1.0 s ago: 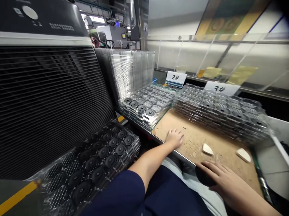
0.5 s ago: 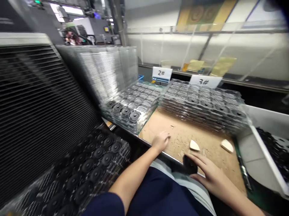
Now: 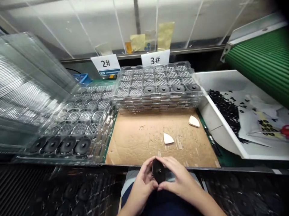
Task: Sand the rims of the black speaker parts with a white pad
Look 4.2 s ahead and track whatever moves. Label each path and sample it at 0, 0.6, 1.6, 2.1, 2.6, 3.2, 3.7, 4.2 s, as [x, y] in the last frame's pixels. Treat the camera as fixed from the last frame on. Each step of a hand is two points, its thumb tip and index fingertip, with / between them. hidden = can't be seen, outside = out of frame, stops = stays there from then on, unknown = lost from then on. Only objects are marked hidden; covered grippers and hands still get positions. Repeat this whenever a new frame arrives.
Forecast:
black speaker part: [158, 171] [149, 148] [153, 147] [159, 154] [153, 164] [152, 149] [153, 151] [154, 153]
white triangular sanding pad: [168, 139] [168, 139] [148, 154] [166, 153] [140, 152] [170, 141] [154, 160] [171, 147]
left hand: [154, 182]/[153, 158] [144, 150]/[147, 140] [154, 152]/[153, 141] [152, 160]/[157, 143] [151, 160]/[158, 148] [145, 150]/[152, 140] [150, 152]/[153, 140] [145, 155]/[154, 142]

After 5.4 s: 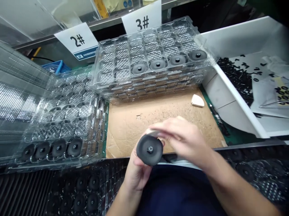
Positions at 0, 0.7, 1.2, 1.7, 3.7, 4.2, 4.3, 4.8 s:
black speaker part: [150, 150] [142, 147] [144, 150] [147, 153] [145, 152] stops
white triangular sanding pad: [154, 132] [147, 161] [146, 140] [155, 125] hidden [146, 144] [129, 167] [157, 126]
left hand: [139, 156]/[147, 139] [141, 156]/[143, 131] unknown
right hand: [161, 137]/[150, 137] [144, 154]/[134, 152] [159, 149]/[146, 149] [157, 130]/[149, 129] [165, 144]/[159, 142] [147, 151]/[137, 153] [145, 160]/[133, 162] [159, 130]/[151, 127]

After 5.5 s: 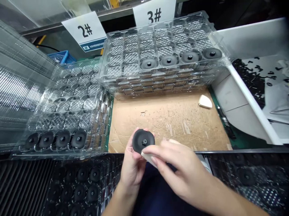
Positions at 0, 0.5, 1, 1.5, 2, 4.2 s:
black speaker part: [144, 142] [160, 149] [158, 151] [143, 145] [159, 151] [126, 66]
white triangular sanding pad: [149, 158] [168, 141] [150, 136] [161, 129] stops
left hand: [145, 150]/[143, 130] [151, 160]/[155, 133] [147, 153]/[162, 139] [128, 140]/[149, 130] [171, 168]/[138, 133] unknown
right hand: [149, 154]/[138, 153] [177, 144]/[163, 139] [164, 135]/[148, 137] [166, 128]/[160, 125] [172, 146]/[168, 137] [157, 100]/[156, 97]

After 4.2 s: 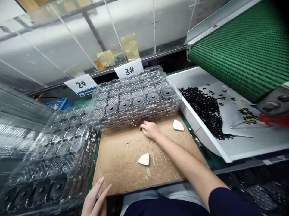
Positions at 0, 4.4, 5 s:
black speaker part: hidden outside [113, 183]
right hand: [140, 131]/[140, 127] outside/[129, 214] [143, 159]/[142, 157]

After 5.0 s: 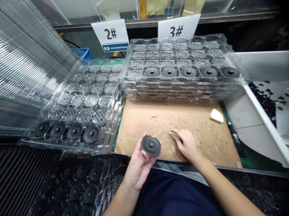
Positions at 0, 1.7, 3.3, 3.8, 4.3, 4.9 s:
black speaker part: [151, 146] [193, 168] [187, 164] [187, 161] [182, 152] [181, 153]
white triangular sanding pad: [174, 135] [210, 138] [194, 150] [215, 155] [189, 153] [211, 154]
left hand: [145, 150]/[146, 134] [193, 168]/[191, 150] [180, 173]/[182, 148] [191, 169]/[181, 144] [186, 163]/[173, 138] [189, 171]/[170, 138]
right hand: [174, 135]/[170, 132] [207, 144]/[195, 138] [194, 149]/[186, 143] [216, 162]/[195, 160] [190, 147]/[184, 143] [207, 153]/[197, 146]

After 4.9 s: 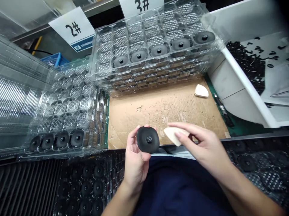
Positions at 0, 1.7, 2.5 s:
black speaker part: [148, 140] [155, 163] hidden
white triangular sanding pad: [175, 135] [156, 136] [157, 168]
left hand: [150, 157]/[140, 128] [143, 172]/[158, 143] unknown
right hand: [175, 134]/[167, 130] [167, 139]/[150, 138] [171, 169]/[159, 173]

